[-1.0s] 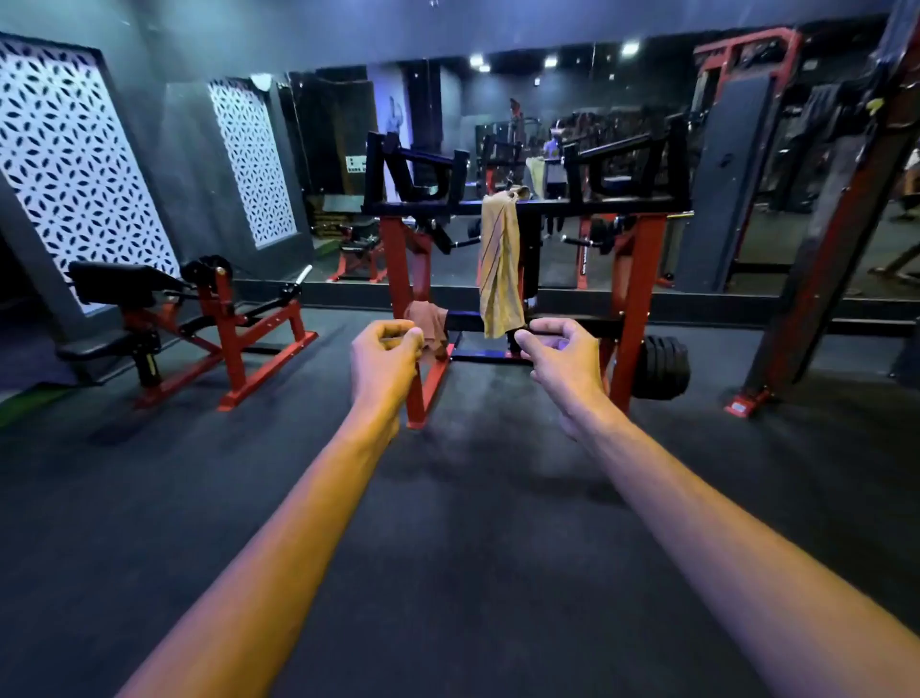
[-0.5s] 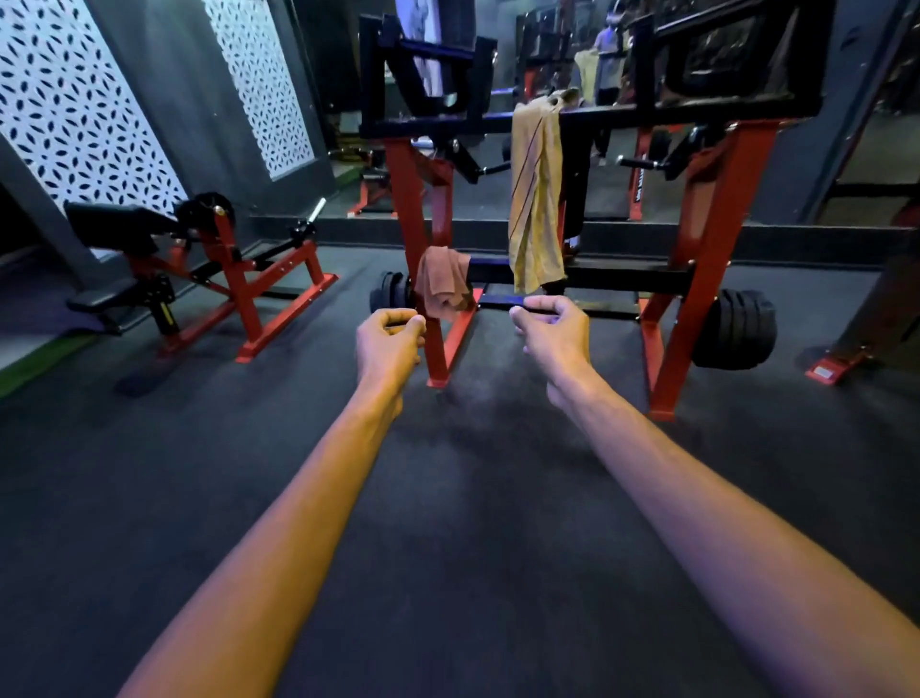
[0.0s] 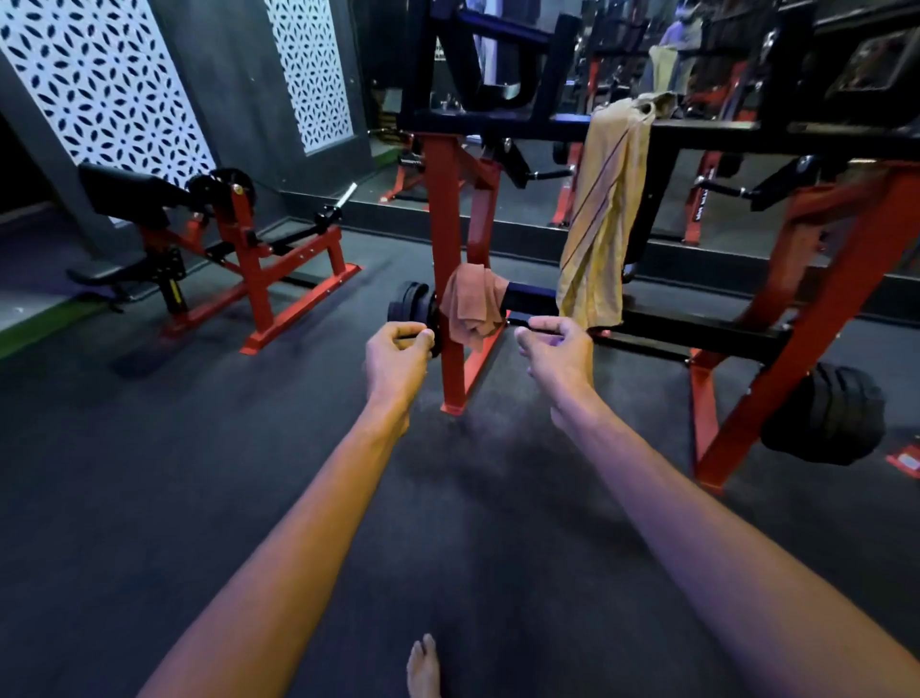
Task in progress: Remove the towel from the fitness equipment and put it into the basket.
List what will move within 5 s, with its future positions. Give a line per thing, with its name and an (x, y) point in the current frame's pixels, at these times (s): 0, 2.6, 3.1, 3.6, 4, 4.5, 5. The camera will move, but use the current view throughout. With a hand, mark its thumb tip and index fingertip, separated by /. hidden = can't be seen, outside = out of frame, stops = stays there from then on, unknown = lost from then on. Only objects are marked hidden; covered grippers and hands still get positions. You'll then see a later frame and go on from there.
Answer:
salmon-pink towel: (473, 302) hidden (458, 280) (438, 292) (408, 287) (470, 267) (528, 286)
right hand: (517, 330)/(529, 326) (462, 301)/(471, 312) (449, 301)/(457, 308) (416, 274)/(427, 279) (418, 244)/(430, 247) (489, 219)/(503, 221) (582, 217)/(595, 219)

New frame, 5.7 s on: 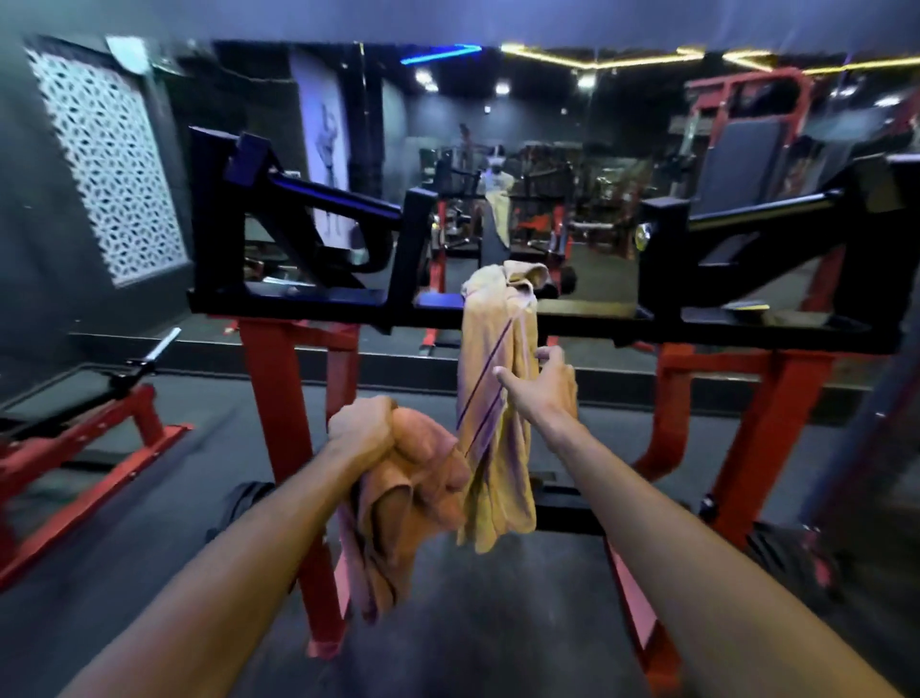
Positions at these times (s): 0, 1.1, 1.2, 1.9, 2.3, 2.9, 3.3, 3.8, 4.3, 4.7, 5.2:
salmon-pink towel: (402, 492) (435, 433) (434, 435) (453, 525) outside hidden hidden hidden hidden hidden hidden
beige towel with thin dark stripes: (496, 400) (499, 384) (499, 382) (556, 402) (598, 495) outside hidden hidden hidden hidden hidden
left hand: (391, 426)/(399, 413) (414, 379)/(420, 378) (411, 380)/(414, 380) (425, 471)/(421, 450) (447, 653)/(427, 598) unknown
right hand: (494, 365)/(534, 354) (496, 329)/(494, 298) (504, 322)/(498, 295) (568, 359)/(552, 355) (609, 473)/(595, 470) outside unknown

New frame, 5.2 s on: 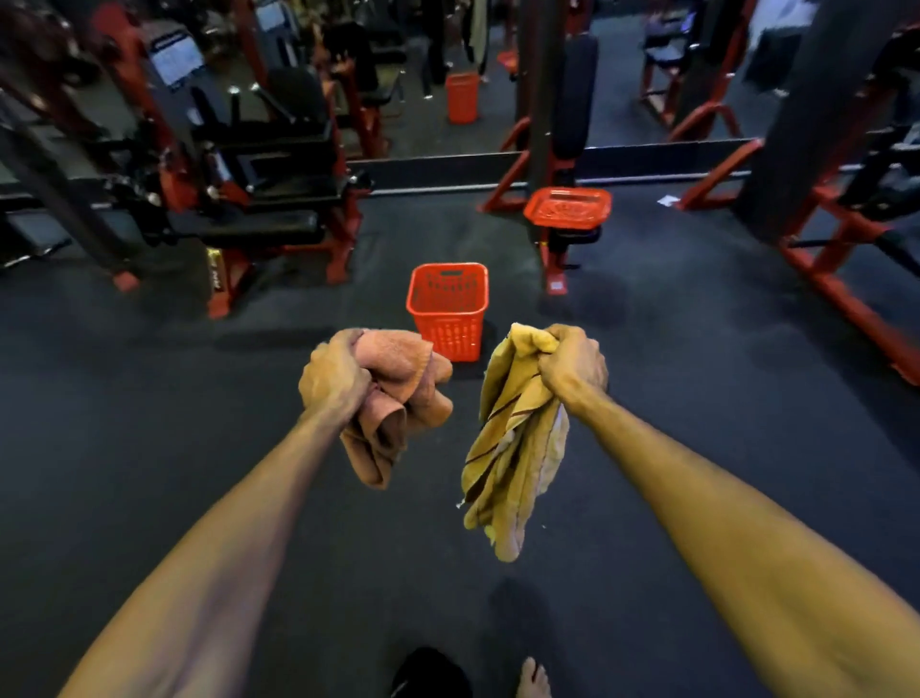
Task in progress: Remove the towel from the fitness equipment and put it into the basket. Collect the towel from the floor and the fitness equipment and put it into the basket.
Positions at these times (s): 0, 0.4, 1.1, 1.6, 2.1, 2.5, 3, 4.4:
salmon-pink towel: (392, 396) (365, 276) (399, 161) (422, 139) (419, 167) (386, 155) (386, 155) hidden
beige towel with thin dark stripes: (515, 433) (462, 321) (451, 232) (462, 218) (453, 208) (418, 153) (405, 175) (427, 178)
left hand: (356, 375)/(362, 329) (344, 277)/(353, 251) (388, 193)/(399, 175) (410, 178)/(426, 164) (427, 197)/(431, 195) (419, 174)/(420, 173) (396, 178)/(398, 179) (364, 149)/(361, 151)
right hand: (543, 352)/(527, 342) (478, 260)/(470, 256) (466, 199)/(465, 196) (469, 191)/(468, 192) (463, 180)/(466, 181) (428, 128)/(433, 123) (422, 149)/(424, 148) (387, 141)/(388, 141)

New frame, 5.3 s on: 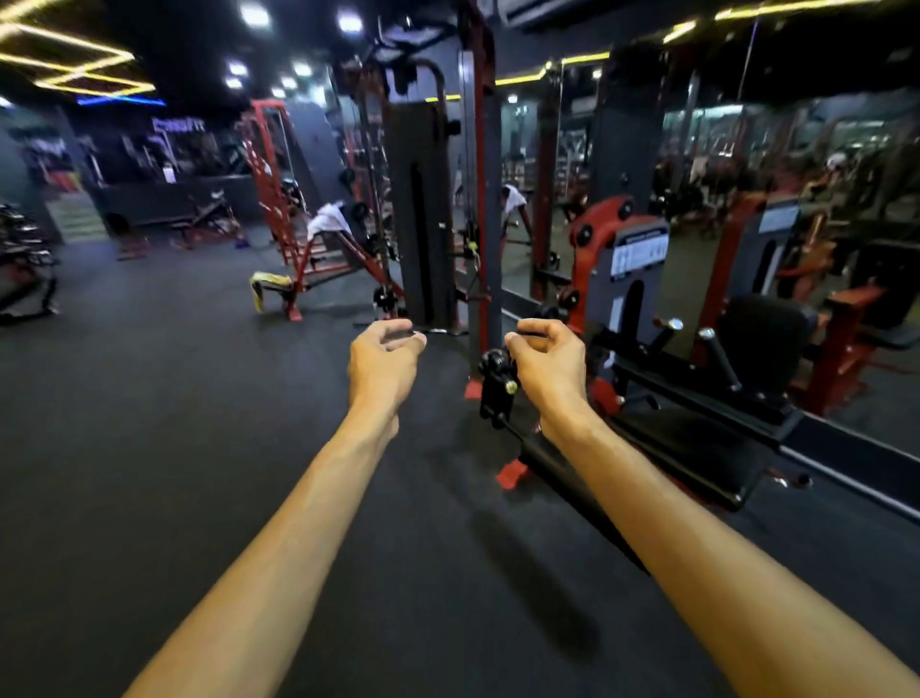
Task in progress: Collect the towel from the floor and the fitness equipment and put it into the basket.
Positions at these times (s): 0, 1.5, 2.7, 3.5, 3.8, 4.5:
left hand: (419, 335)/(413, 324) (146, 241)/(143, 239) (156, 225)/(155, 225) (175, 215)/(173, 216) (175, 222)/(174, 221) (199, 223)/(199, 225)
right hand: (510, 331)/(519, 324) (198, 232)/(205, 229) (183, 217)/(183, 213) (194, 212)/(197, 211) (196, 219)/(199, 219) (214, 222)/(217, 221)

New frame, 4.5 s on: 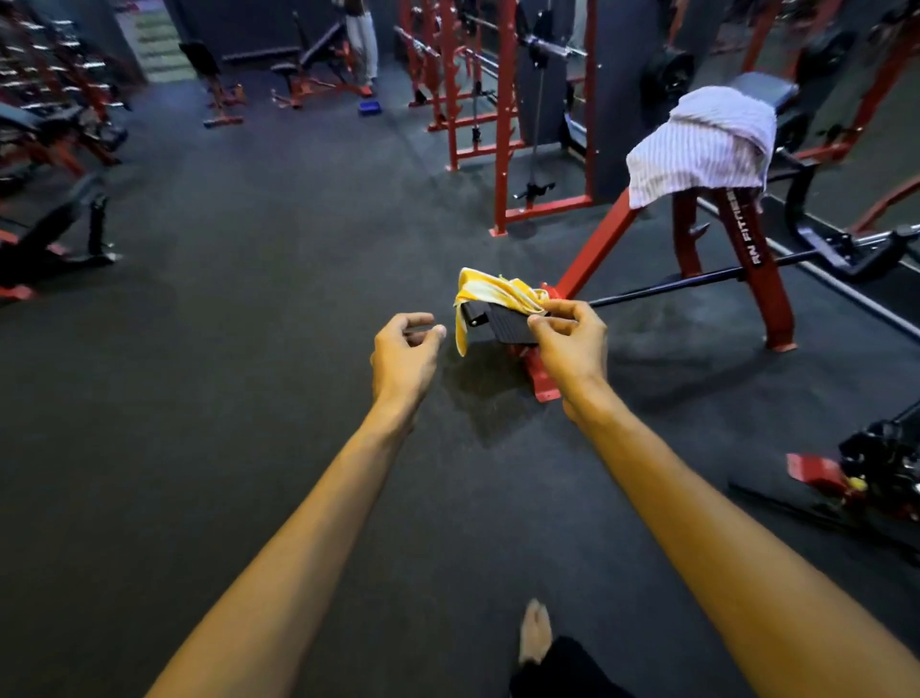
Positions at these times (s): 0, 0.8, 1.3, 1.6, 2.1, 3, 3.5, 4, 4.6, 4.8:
yellow and white striped towel: (493, 295) (493, 295) (493, 295) (493, 295) (493, 295) (505, 258) (527, 229) (572, 183) (596, 153) (599, 154)
left hand: (445, 320)/(438, 318) (475, 218)/(471, 218) (480, 220)/(479, 221) (487, 253)/(483, 253) (485, 296)/(492, 274) (498, 246)/(500, 248) (525, 197)/(525, 199) (574, 123)/(577, 120) (610, 96)/(614, 84) (609, 101)/(614, 92)
right hand: (528, 313)/(538, 303) (505, 220)/(509, 218) (494, 220)/(499, 220) (496, 251)/(504, 253) (500, 285)/(507, 290) (524, 244)/(530, 245) (576, 191)/(583, 191) (634, 120)/(643, 119) (672, 81)/(696, 74) (676, 81)/(702, 72)

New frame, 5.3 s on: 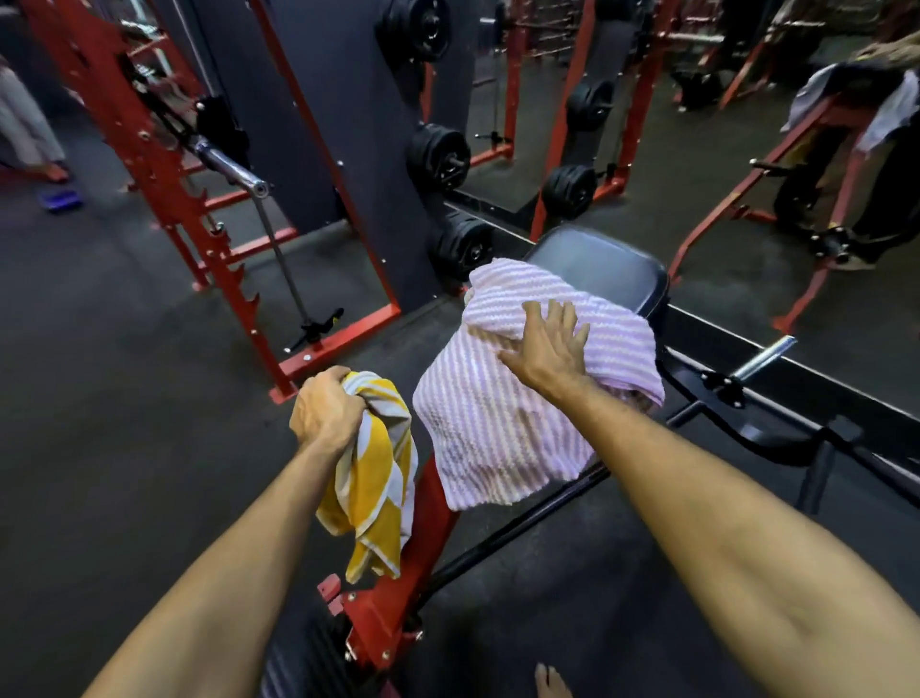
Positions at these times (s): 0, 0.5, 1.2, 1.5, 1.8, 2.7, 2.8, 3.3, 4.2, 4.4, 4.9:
yellow and white striped towel: (369, 468) (417, 453) (353, 518) (248, 679) outside hidden hidden hidden hidden hidden hidden
lilac and white striped towel: (529, 380) (536, 375) (455, 424) (372, 496) (193, 682) hidden hidden hidden hidden hidden hidden
left hand: (351, 401)/(356, 370) (383, 397)/(383, 371) (270, 498)/(270, 465) outside/(99, 664) outside unknown
right hand: (501, 352)/(530, 310) (531, 344)/(544, 289) (399, 370)/(392, 360) (295, 448)/(283, 435) (116, 635)/(92, 616) unknown

